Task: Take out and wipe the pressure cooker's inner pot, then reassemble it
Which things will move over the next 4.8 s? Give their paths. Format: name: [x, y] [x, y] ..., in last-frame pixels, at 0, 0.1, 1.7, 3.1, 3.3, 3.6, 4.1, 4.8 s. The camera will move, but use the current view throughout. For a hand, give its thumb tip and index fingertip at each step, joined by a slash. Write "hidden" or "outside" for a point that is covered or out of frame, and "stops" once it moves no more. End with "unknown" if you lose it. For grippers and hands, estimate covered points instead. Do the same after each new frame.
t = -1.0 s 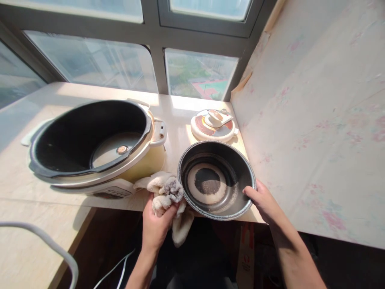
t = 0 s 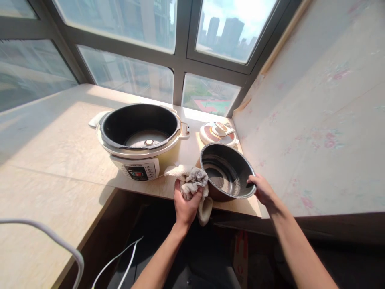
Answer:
gold inner pot with black interior: [226, 173] [227, 174] [237, 193] [225, 167] [226, 166] [228, 165] [232, 168] [235, 173]
off-white cleaning cloth: [194, 186] [194, 187] [209, 172] hidden [216, 186] [218, 176] [211, 166] [211, 163]
left hand: [200, 187]/[187, 177] [199, 185]/[187, 176] [212, 171]/[206, 160] unknown
right hand: [247, 181]/[250, 179] [247, 182]/[250, 180] [248, 188]/[252, 192] [242, 189]/[247, 192] [240, 186]/[246, 190] [240, 185]/[246, 189] [243, 184]/[248, 186] unknown

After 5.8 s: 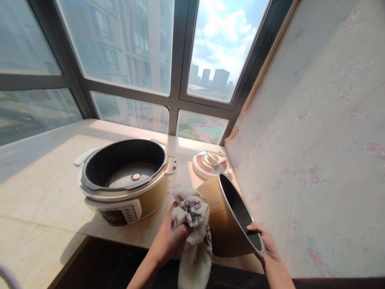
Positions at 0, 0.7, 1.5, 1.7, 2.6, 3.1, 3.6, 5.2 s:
gold inner pot with black interior: [230, 218] [234, 220] [233, 218] [233, 218] [228, 214] [227, 211] [225, 209] [226, 206]
off-white cleaning cloth: [193, 226] [196, 219] [203, 212] [203, 210] [197, 210] [202, 211] [193, 207] [193, 213]
left hand: [189, 224]/[191, 202] [192, 213]/[195, 198] [201, 224]/[196, 207] [202, 225]/[196, 204] [202, 228]/[192, 204] [207, 230]/[196, 207] [199, 221]/[188, 203] [204, 227]/[191, 213]
right hand: [246, 226]/[246, 221] [247, 224]/[240, 205] [243, 216]/[247, 218] [242, 215]/[245, 217] [241, 221]/[245, 222] [242, 225]/[246, 226] stops

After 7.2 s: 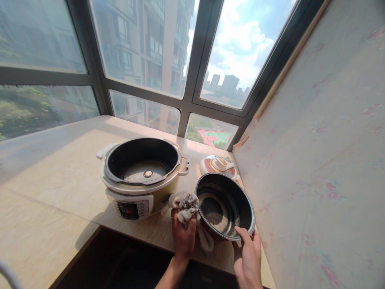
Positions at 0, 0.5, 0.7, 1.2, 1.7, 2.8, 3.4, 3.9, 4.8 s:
right hand: [236, 224]/[244, 224] [235, 223]/[243, 222] [235, 223]/[243, 220] [240, 223]/[244, 219] [251, 197]/[251, 194] [235, 191]/[233, 180] [239, 195]/[239, 187] [242, 201]/[245, 196] [237, 217]/[249, 215]

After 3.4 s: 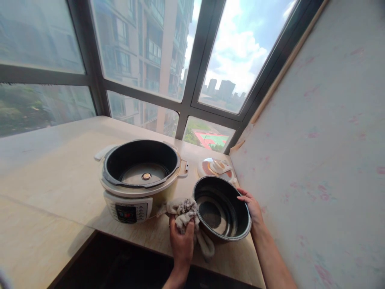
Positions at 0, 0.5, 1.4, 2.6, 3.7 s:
gold inner pot with black interior: [221, 210] [219, 208] [219, 206] [217, 198] [220, 202]
off-white cleaning cloth: [185, 215] [184, 216] [184, 217] [195, 224] [193, 223]
left hand: [189, 218]/[179, 211] [188, 219]/[178, 211] [189, 219]/[180, 215] [198, 226]/[188, 218] [196, 226]/[188, 222]
right hand: [237, 197]/[237, 190] [240, 204]/[243, 199] [235, 219]/[246, 217] [234, 181]/[233, 180] [231, 215]/[246, 206]

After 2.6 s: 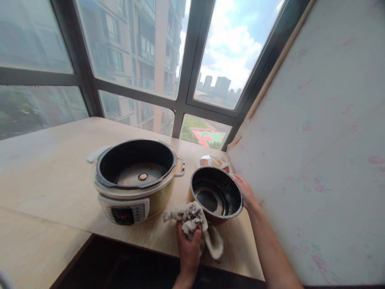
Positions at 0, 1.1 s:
right hand: [232, 177]/[231, 176] [230, 211]/[244, 202]

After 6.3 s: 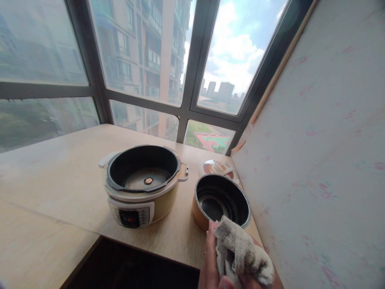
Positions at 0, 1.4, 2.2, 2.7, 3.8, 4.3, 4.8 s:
off-white cleaning cloth: [241, 253] [213, 208] [225, 187] [235, 213] [219, 200] [229, 204] [224, 217]
left hand: [219, 274]/[214, 226] [200, 202]/[195, 190] [201, 205]/[194, 190] [200, 205]/[194, 191] [200, 206]/[194, 191] [199, 205]/[194, 194] [200, 206]/[195, 194]
right hand: [232, 261]/[232, 241] [203, 199]/[203, 195] [215, 179]/[219, 174] [228, 207]/[227, 203] [207, 191]/[206, 190] [201, 208]/[201, 203] [208, 222]/[209, 219]

